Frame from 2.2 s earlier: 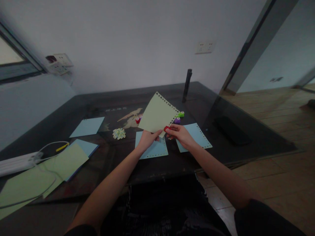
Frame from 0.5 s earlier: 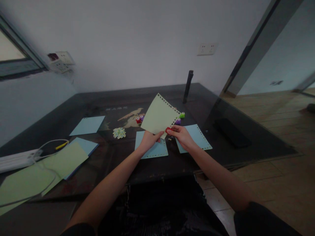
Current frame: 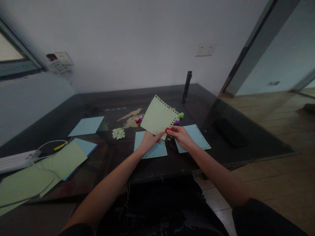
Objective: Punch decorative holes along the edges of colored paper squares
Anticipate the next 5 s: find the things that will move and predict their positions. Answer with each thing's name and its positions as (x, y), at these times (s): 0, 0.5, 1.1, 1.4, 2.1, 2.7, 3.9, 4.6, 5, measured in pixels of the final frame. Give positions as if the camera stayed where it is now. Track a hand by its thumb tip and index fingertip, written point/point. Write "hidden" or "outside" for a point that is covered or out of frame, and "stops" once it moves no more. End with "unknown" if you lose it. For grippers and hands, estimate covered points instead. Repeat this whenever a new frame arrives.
light green paper square with punched edges: (158, 117) (157, 115) (159, 115) (157, 114) (153, 111) (154, 111) (156, 113) (153, 114) (154, 115)
red craft punch: (168, 130) (168, 130) (168, 129) (168, 129) (170, 128) (169, 128) (169, 129) (180, 119) (188, 113)
left hand: (163, 133)/(161, 138) (163, 132)/(163, 133) (161, 130)/(161, 133) (160, 129)/(160, 132) (157, 126)/(157, 130) stops
right hand: (166, 131)/(166, 130) (167, 131)/(166, 129) (167, 131)/(167, 127) (167, 131)/(166, 128) (171, 124)/(169, 128) (169, 126)/(168, 128) (167, 128)/(167, 128) (176, 121)/(177, 115) (183, 113)/(184, 113)

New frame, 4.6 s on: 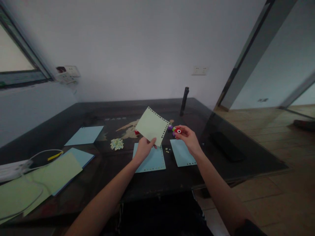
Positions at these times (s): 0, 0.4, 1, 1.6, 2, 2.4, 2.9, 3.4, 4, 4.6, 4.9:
light green paper square with punched edges: (153, 126) (154, 127) (158, 127) (166, 134) (165, 134) (171, 132) (189, 145) (188, 150) stops
red craft punch: (178, 132) (186, 126) (183, 130) hidden hidden hidden (182, 132) stops
left hand: (156, 139)/(156, 143) (156, 140)/(156, 143) (157, 141)/(157, 146) (161, 146)/(160, 150) (154, 137)/(153, 142) (159, 134)/(154, 131) (176, 146)/(175, 145) (175, 150)/(175, 148) (175, 150)/(175, 148) (186, 165)/(188, 160) (186, 168)/(190, 162)
right hand: (175, 133)/(176, 127) (181, 126)/(183, 126) (181, 130)/(182, 129) (176, 130)/(176, 129) (175, 132)/(177, 132) (183, 131)/(183, 127) (199, 143)/(199, 138) (198, 147)/(197, 142) (198, 148)/(197, 144) (201, 147)/(199, 145) (201, 147)/(199, 145)

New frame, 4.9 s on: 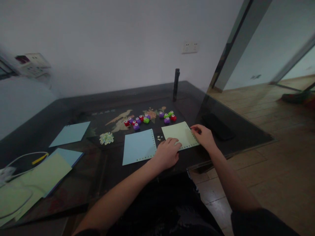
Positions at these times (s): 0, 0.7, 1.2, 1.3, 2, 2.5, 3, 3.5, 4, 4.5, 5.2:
light green paper square with punched edges: (180, 134) (179, 135) (180, 135) (180, 135) (180, 135) (178, 136) (172, 138) stops
light blue paper square with punched edges: (139, 146) (139, 146) (139, 146) (139, 146) (139, 146) (139, 146) (139, 146) (140, 147) (140, 146) (138, 146) (142, 126)
left hand: (177, 153)/(181, 147) (175, 151)/(181, 148) (174, 150)/(180, 148) (174, 150)/(180, 148) (174, 150)/(180, 148) (165, 143)/(172, 138) (134, 138)/(133, 133) (135, 139)/(134, 134) (135, 140)/(134, 134) (135, 138)/(133, 131) (135, 132)/(136, 133)
right hand: (193, 131)/(191, 129) (192, 133)/(190, 129) (192, 133)/(190, 129) (192, 133)/(190, 129) (192, 133)/(190, 129) (191, 130)/(189, 127) (149, 135)/(148, 129) (148, 139)/(147, 129) (149, 135)/(147, 130) (148, 134)/(148, 132) (153, 117)/(154, 116)

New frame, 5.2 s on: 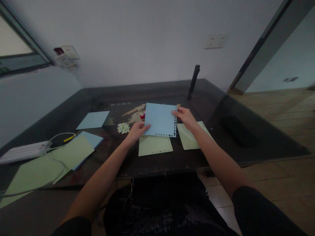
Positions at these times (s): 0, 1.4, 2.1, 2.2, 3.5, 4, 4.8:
light blue paper square with punched edges: (160, 120) (159, 114) (170, 103) (177, 102) (182, 104) (184, 103) (187, 101)
left hand: (151, 125)/(152, 126) (148, 121)/(148, 126) (144, 118)/(147, 123) (144, 119)/(147, 123) (143, 113)/(145, 110) (147, 114)/(150, 113) (150, 115)/(152, 113)
right hand: (171, 112)/(171, 111) (166, 122)/(166, 121) (174, 114)/(175, 113) (180, 112)/(180, 111) (184, 116)/(184, 113) (186, 114)/(187, 112) (188, 113)/(189, 110)

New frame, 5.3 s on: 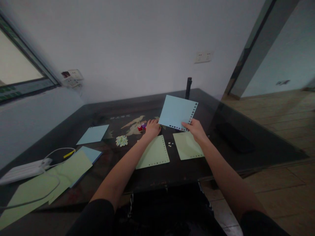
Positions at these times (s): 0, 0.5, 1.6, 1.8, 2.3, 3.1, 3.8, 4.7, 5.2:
light blue paper square with punched edges: (178, 113) (177, 113) (176, 113) (176, 112) (174, 113) (173, 114) (172, 116) stops
green craft punch: (156, 128) (154, 129) (165, 131) (165, 133) (165, 131) (164, 131) stops
left hand: (160, 127)/(162, 124) (155, 130)/(157, 124) (168, 133)/(164, 128) (164, 131)/(164, 130) (166, 133)/(165, 130) (166, 133)/(164, 131) (164, 131)/(163, 133) stops
right hand: (181, 123)/(181, 120) (181, 123)/(181, 121) (178, 125)/(179, 122) (177, 126)/(179, 123) (175, 127)/(176, 124) (174, 128)/(175, 126) (173, 129)/(174, 128) stops

